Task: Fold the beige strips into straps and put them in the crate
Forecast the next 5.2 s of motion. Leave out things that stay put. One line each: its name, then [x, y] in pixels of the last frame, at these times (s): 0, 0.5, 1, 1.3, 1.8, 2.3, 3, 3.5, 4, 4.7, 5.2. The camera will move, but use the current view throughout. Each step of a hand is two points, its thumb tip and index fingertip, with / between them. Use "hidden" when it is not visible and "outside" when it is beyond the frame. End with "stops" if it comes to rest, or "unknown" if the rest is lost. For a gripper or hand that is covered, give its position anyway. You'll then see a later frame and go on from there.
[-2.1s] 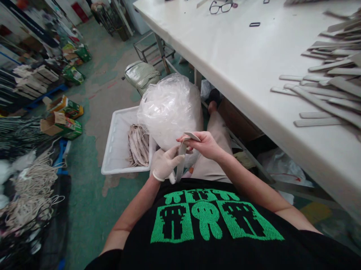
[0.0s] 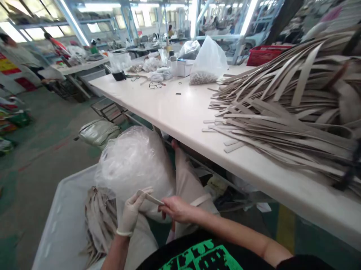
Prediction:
beige strap: [158, 202] [169, 178] [170, 175] [169, 177] [170, 176] [170, 173] [131, 201] [129, 197] [128, 192] [158, 196] [155, 186]
clear plastic sleeve: hidden hidden hidden hidden hidden [113, 189] [120, 209] [134, 216] [134, 212] [150, 207] [146, 210]
left hand: [144, 193]/[150, 191] [131, 155]/[126, 152] [167, 197]/[163, 186] [152, 180]/[153, 177] [124, 166]/[115, 160] [115, 169]/[116, 168] [137, 239]/[141, 229] [141, 232]/[144, 222] unknown
right hand: [159, 209]/[163, 216] [172, 184]/[172, 191] [171, 184]/[170, 189] [171, 185]/[170, 190] [171, 184]/[170, 187] [172, 182]/[170, 186] [132, 213]/[140, 222] [130, 213]/[137, 213] [131, 201]/[135, 205] [155, 211]/[160, 217] [156, 201]/[159, 210]

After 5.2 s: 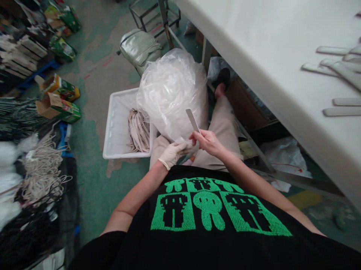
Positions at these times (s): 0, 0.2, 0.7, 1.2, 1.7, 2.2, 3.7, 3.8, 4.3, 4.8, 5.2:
beige strap: [193, 122] [201, 138] [194, 145] [194, 145] [186, 143] [156, 153] [164, 156] [161, 155] [158, 154] [167, 153] [168, 152]
clear plastic sleeve: [179, 138] [175, 130] [175, 128] [174, 129] [172, 128] [130, 135] hidden [145, 148] [106, 138] [147, 148] [154, 146]
left hand: [190, 143]/[187, 145] [181, 133]/[180, 137] [182, 132]/[183, 134] [183, 132]/[182, 135] [185, 138]/[186, 139] [156, 153]/[158, 151] unknown
right hand: [191, 134]/[190, 143] [200, 147]/[201, 160] [196, 154]/[199, 167] [195, 154]/[197, 166] [189, 153]/[191, 164] [170, 158]/[161, 146] [165, 158]/[171, 161] [165, 159]/[171, 162] [169, 158]/[174, 162] [174, 155]/[179, 160] [170, 157]/[175, 157]

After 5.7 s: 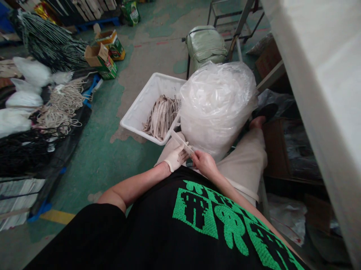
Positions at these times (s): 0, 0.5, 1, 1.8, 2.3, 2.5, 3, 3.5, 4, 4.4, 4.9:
beige strap: [187, 149] [190, 147] [191, 148] [192, 149] [189, 140] [190, 143] [190, 150] [191, 144] stops
clear plastic sleeve: [177, 137] [182, 136] [181, 134] [182, 135] [179, 128] [179, 130] [179, 132] [183, 133] [179, 126] [181, 130] [178, 129]
left hand: [182, 144]/[186, 142] [189, 145]/[191, 145] [184, 139]/[186, 138] [182, 136]/[183, 135] [190, 140]/[190, 139] [184, 135]/[185, 134] [183, 131]/[184, 131] [186, 134]/[187, 133] [188, 136]/[189, 136] [187, 135]/[188, 135] [183, 134]/[185, 133]
right hand: [192, 155]/[194, 163] [192, 154]/[193, 161] [193, 153]/[194, 160] [193, 156]/[195, 162] [193, 150]/[193, 157] [193, 151]/[194, 158] [189, 155]/[189, 154] [193, 150]/[193, 155] stops

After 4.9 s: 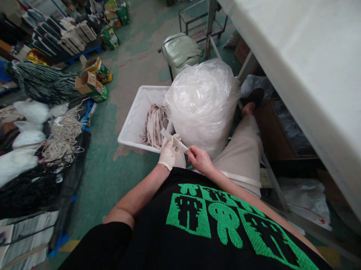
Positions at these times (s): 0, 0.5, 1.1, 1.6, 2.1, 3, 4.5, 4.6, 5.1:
beige strap: [182, 146] [183, 147] [185, 153] [184, 145] [189, 152] [187, 147] [178, 152] [178, 153] [201, 158]
clear plastic sleeve: [168, 135] [173, 139] [175, 140] [174, 137] [173, 138] [180, 140] [166, 142] [164, 143] [201, 158]
left hand: [174, 139]/[176, 138] [179, 142]/[180, 140] [178, 142]/[180, 142] [180, 141]/[180, 139] [179, 141]/[179, 140] [187, 143]/[187, 142] [153, 132]/[156, 131] [147, 131]/[152, 131] [137, 134]/[141, 131]
right hand: [187, 152]/[188, 158] [183, 152]/[184, 155] [188, 157]/[191, 164] [184, 150]/[188, 158] [194, 160]/[197, 167] [189, 152]/[191, 161] [180, 156]/[183, 159] [180, 158]/[183, 161] [251, 178]/[249, 165]

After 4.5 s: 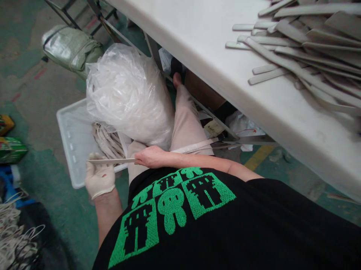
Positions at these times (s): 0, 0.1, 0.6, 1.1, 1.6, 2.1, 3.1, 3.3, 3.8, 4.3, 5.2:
beige strap: [131, 160] [132, 161] [155, 151] [137, 149] [40, 139] hidden hidden hidden hidden hidden hidden
clear plastic sleeve: [110, 161] [109, 164] [155, 151] [137, 149] [40, 139] hidden hidden hidden hidden hidden hidden
clear plastic sleeve: hidden hidden hidden hidden hidden hidden [110, 96] [100, 107] [116, 125] [126, 131] [133, 125]
left hand: [85, 162]/[89, 158] [78, 166]/[82, 162] [74, 173]/[77, 167] [61, 174]/[67, 169] outside unknown
right hand: [133, 164]/[140, 163] [135, 165]/[142, 164] [197, 140]/[193, 129] [190, 135]/[190, 130] [187, 129]/[187, 126] [187, 128]/[187, 127] [188, 127]/[187, 126] [188, 126]/[187, 125] [187, 126]/[185, 125] [149, 136]/[152, 141] [137, 135]/[135, 141]

